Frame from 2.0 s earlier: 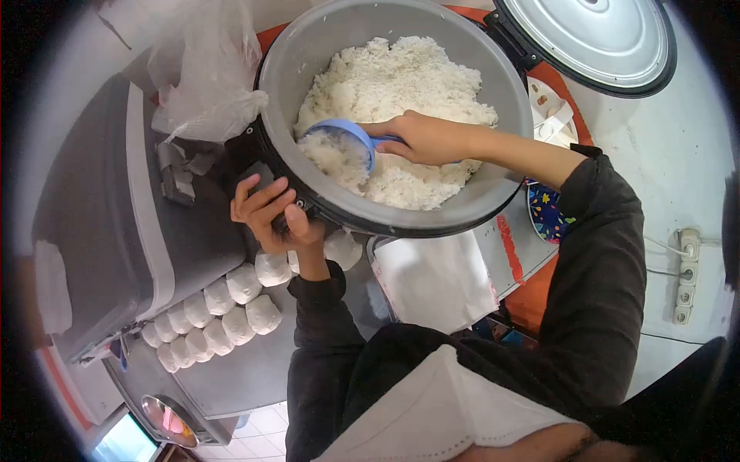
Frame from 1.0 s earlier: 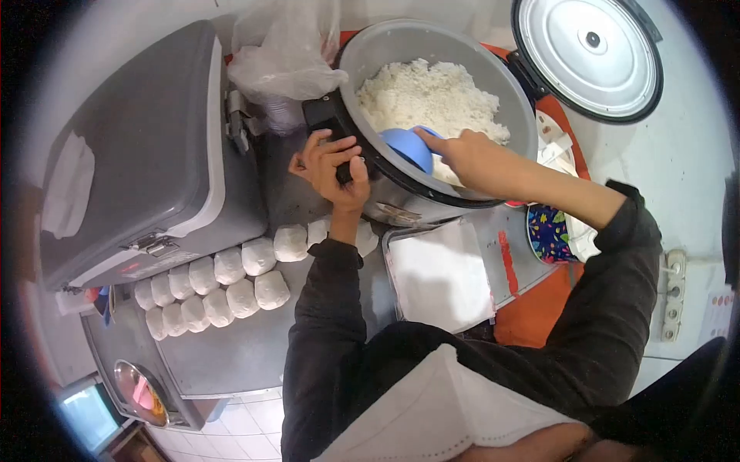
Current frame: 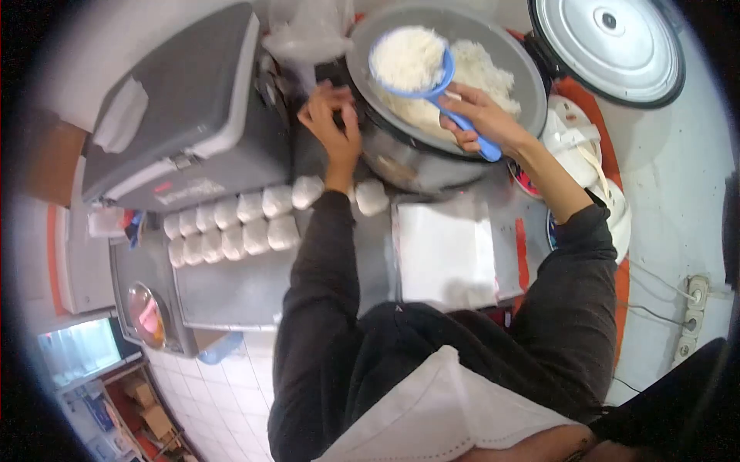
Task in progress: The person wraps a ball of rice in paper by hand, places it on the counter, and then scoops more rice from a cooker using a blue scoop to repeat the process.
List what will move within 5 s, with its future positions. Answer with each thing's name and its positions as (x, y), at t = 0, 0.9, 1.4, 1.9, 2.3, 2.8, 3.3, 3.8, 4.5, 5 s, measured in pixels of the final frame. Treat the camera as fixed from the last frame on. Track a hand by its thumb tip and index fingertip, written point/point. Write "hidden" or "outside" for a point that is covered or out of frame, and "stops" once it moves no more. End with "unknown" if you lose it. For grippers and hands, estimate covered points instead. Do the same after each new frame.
blue plastic rice scoop: (428, 81) (452, 256) (524, 203) hidden hidden hidden hidden hidden hidden hidden
white wrapping paper sheet: (445, 253) (445, 253) (445, 253) (445, 253) (445, 253) (438, 252) (446, 262) (441, 267) (441, 263) (441, 270)
ball of white rice: (408, 58) (441, 208) (448, 255) (448, 255) (448, 255) (448, 255) (448, 255) (448, 255) (448, 255) hidden
left hand: (350, 101)/(348, 95) (433, 278)/(424, 228) (440, 270)/(438, 253) unknown
right hand: (442, 104)/(426, 95) (474, 263)/(454, 254) (531, 223)/(539, 206) unknown

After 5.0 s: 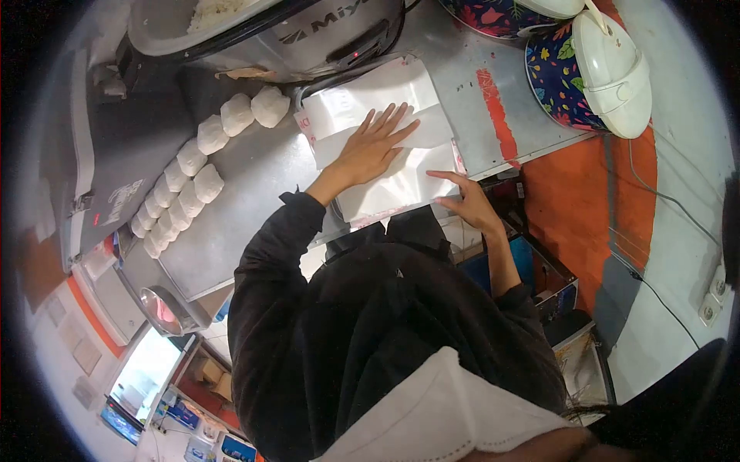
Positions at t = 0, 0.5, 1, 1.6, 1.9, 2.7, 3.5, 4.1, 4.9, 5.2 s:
white wrapping paper sheet: (387, 159) (384, 159) (382, 146) (383, 143) (382, 141) (383, 147) (386, 149) (381, 144) (310, 219) (227, 174)
left hand: (401, 148)/(418, 121) (403, 158)/(416, 132) (355, 168)/(353, 158) (357, 146)/(349, 138) (355, 135)/(340, 126) (352, 174)/(357, 152) (360, 142)/(361, 134) (384, 146)/(366, 126) (335, 219)/(308, 191) (248, 164)/(236, 162)
right hand: (443, 185)/(433, 168) (426, 150)/(420, 139) (419, 130)/(431, 127) (417, 133)/(424, 125) (418, 130)/(420, 117) (429, 151)/(417, 141) (411, 144)/(406, 132) (407, 147)/(404, 139) (305, 181)/(301, 176) (303, 140)/(322, 97)

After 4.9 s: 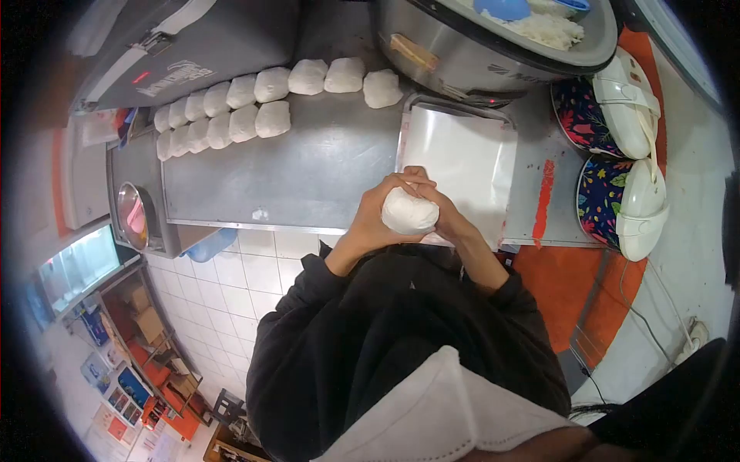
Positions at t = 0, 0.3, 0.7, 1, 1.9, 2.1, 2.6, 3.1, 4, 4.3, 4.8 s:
blue plastic rice scoop: (515, 7) (515, 7) (515, 7) outside (477, 23) (473, 16) (475, 5) (436, 3) outside (458, 4) outside
white wrapping paper sheet: (408, 211) (328, 122) (323, 112) (302, 110) stops
left hand: (425, 223)/(417, 187) (351, 127)/(333, 117) (339, 118)/(325, 94) (321, 112)/(303, 93) (416, 39)/outside (416, 36)/outside (409, 40)/outside (413, 36)/outside (412, 27)/outside (412, 29)/outside (413, 34)/outside
right hand: (411, 176)/(401, 168) (444, 145)/(476, 123) (463, 121)/(463, 108) outside (499, 12)/outside (502, 5)/outside (494, 3)/outside (485, 9)/outside outside (498, 10)/outside outside

